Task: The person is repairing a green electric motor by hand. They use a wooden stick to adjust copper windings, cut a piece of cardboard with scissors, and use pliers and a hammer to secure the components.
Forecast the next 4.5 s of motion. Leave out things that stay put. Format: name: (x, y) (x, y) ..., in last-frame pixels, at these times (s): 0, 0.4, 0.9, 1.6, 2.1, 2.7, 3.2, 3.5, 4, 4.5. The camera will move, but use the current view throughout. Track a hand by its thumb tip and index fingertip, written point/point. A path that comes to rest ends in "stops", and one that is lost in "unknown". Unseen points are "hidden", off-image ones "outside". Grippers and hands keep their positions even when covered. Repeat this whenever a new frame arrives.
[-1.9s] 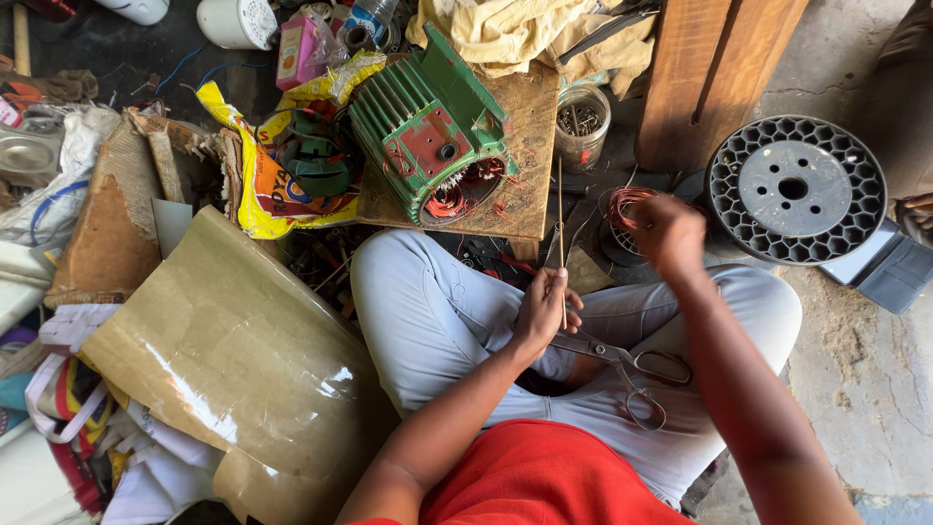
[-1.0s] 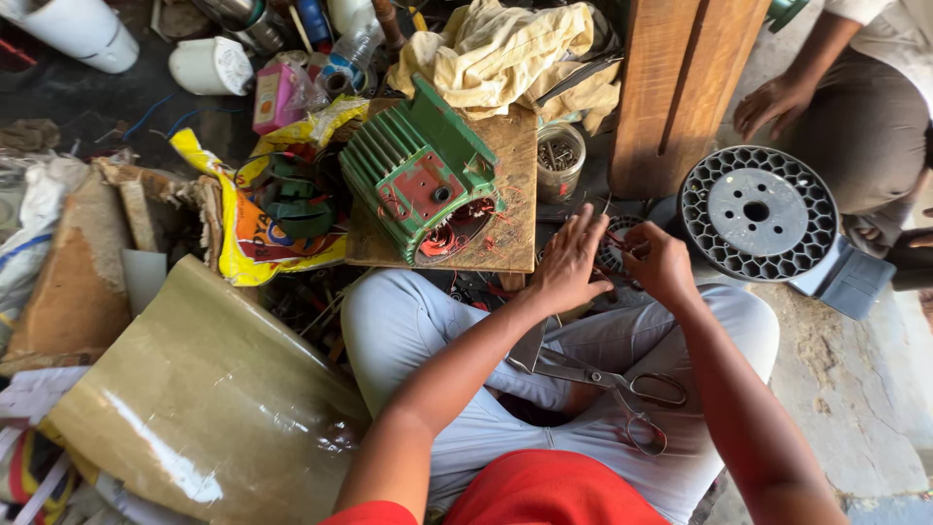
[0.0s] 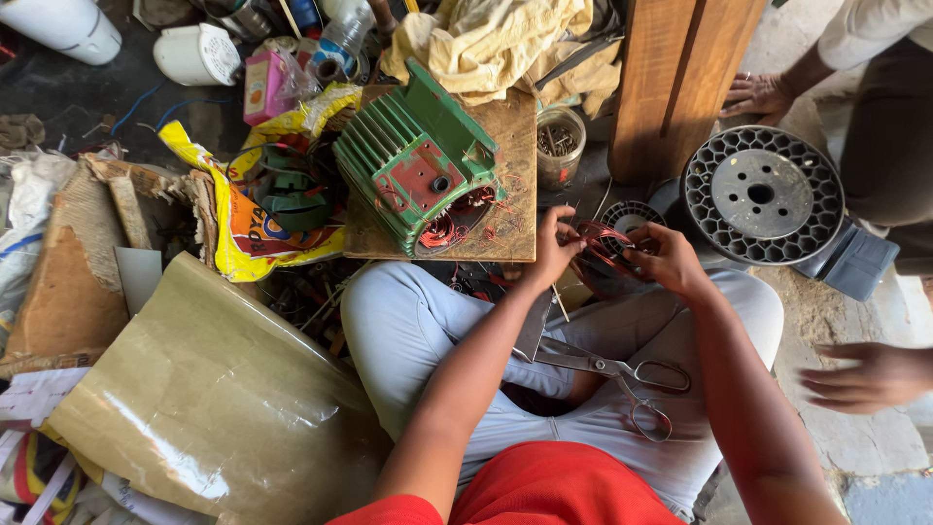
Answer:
bundle of copper wire coils: (608, 248) (627, 269) (622, 266) (634, 265) (623, 273) (607, 263) (590, 271) (576, 248) (585, 254) (605, 252)
left hand: (585, 242)/(572, 208) (604, 254)/(593, 224) (614, 272)/(621, 232) (610, 295)/(613, 276) (621, 279)/(624, 282) (601, 254)/(618, 294) (609, 266)/(612, 276) (581, 238)/(609, 228) (600, 253)/(631, 237) (590, 259)/(637, 237)
right hand: (624, 254)/(626, 244) (628, 267)/(634, 249) (624, 277)/(626, 248) (652, 278)/(656, 241) (627, 262)/(639, 220) (661, 261)/(653, 250) (616, 255)/(623, 233) (604, 288)/(617, 261) (605, 298)/(603, 292) (616, 285)/(610, 279)

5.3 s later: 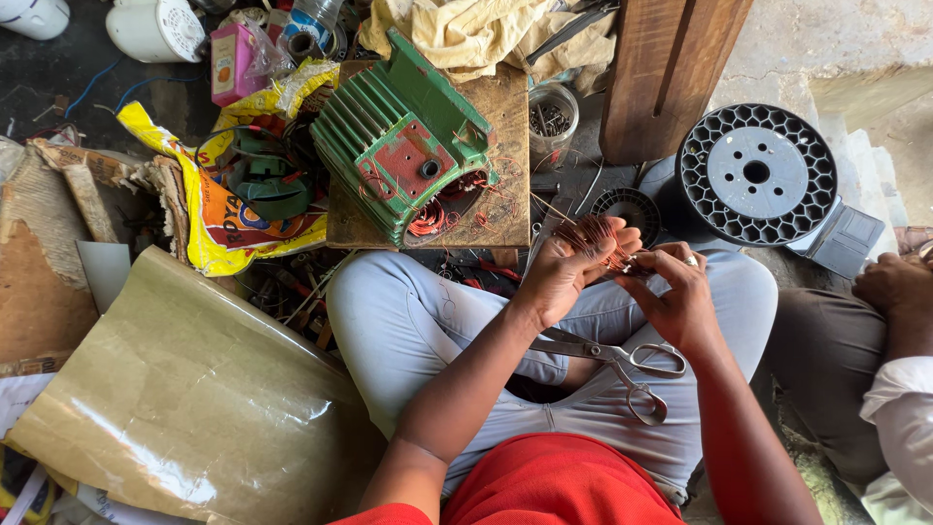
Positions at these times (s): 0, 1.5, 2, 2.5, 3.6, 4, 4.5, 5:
bundle of copper wire coils: (601, 245) (593, 254) (604, 270) (603, 270) (619, 265) (620, 266) (615, 272) (616, 264)
left hand: (603, 242)/(615, 225) (602, 240)/(622, 237) (579, 226)/(595, 254) (575, 226)/(593, 248) (594, 231)/(619, 236) (583, 222)/(610, 222) (582, 222)/(585, 242) (595, 224)/(608, 223)
right hand: (619, 283)/(632, 263) (622, 300)/(623, 284) (693, 266)/(683, 259) (714, 261)/(703, 251) (668, 269)/(677, 258) (727, 261)/(737, 256) (680, 289)/(681, 276) (700, 262)/(705, 252)

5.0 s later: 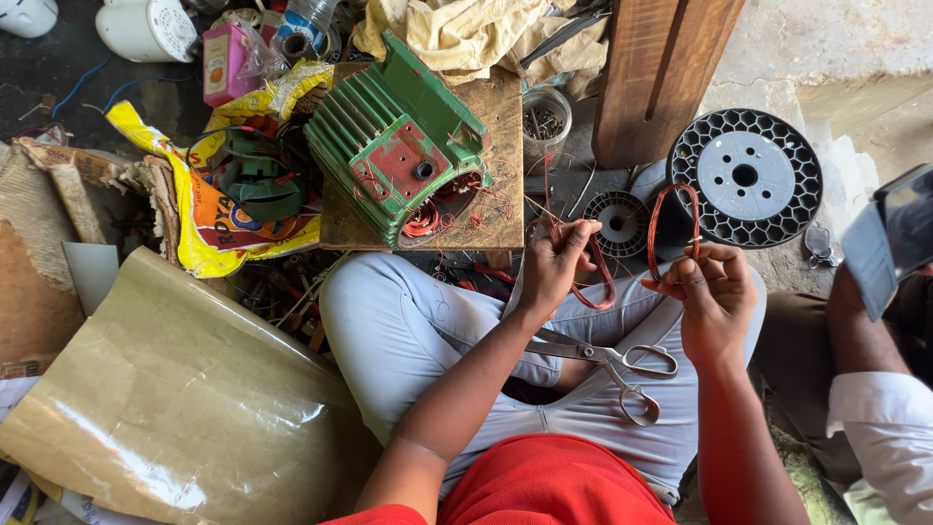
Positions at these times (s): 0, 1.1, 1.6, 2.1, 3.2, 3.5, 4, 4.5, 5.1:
bundle of copper wire coils: (605, 265) (591, 249) (602, 258) (606, 256) (600, 265) (595, 260) (592, 265) (590, 264) (640, 239)
left hand: (584, 226)/(596, 226) (575, 224)/(579, 218) (603, 261)/(615, 234) (615, 261)/(616, 229) (613, 251)/(619, 235) (607, 247)/(609, 217) (601, 241)/(604, 224) (593, 232)/(599, 240) (668, 327)/(649, 273)
right hand: (686, 263)/(691, 252) (734, 255)/(735, 249) (666, 269)/(655, 263) (648, 276)/(656, 264) (631, 275)/(633, 250) (640, 278)/(641, 276) (608, 290)/(615, 276) (604, 298)/(610, 284) (668, 263)/(674, 260)

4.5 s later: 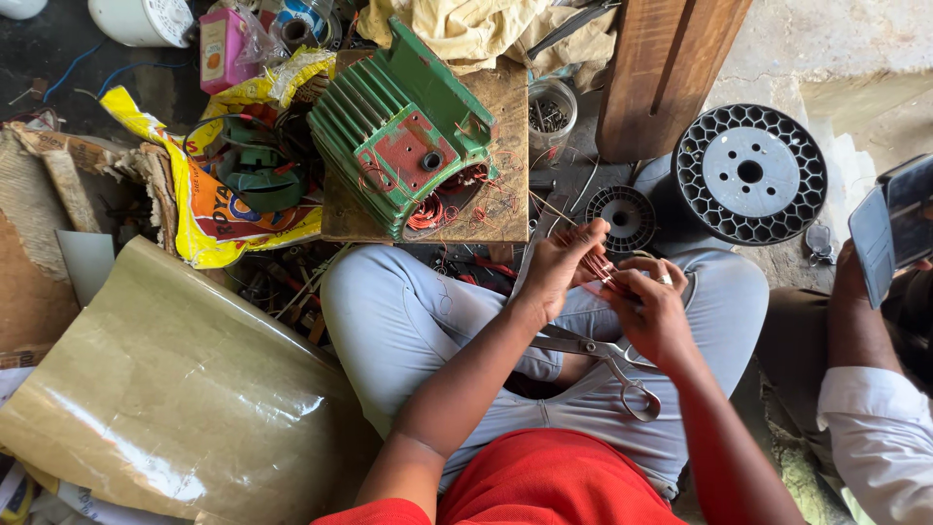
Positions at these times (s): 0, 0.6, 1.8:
bundle of copper wire coils: (592, 260) (643, 235) (655, 240)
left hand: (596, 228)/(601, 236) (671, 323)/(652, 269) (633, 282)/(626, 266)
right hand: (606, 294)/(612, 280) (670, 260)/(677, 257) (623, 278)/(620, 264)

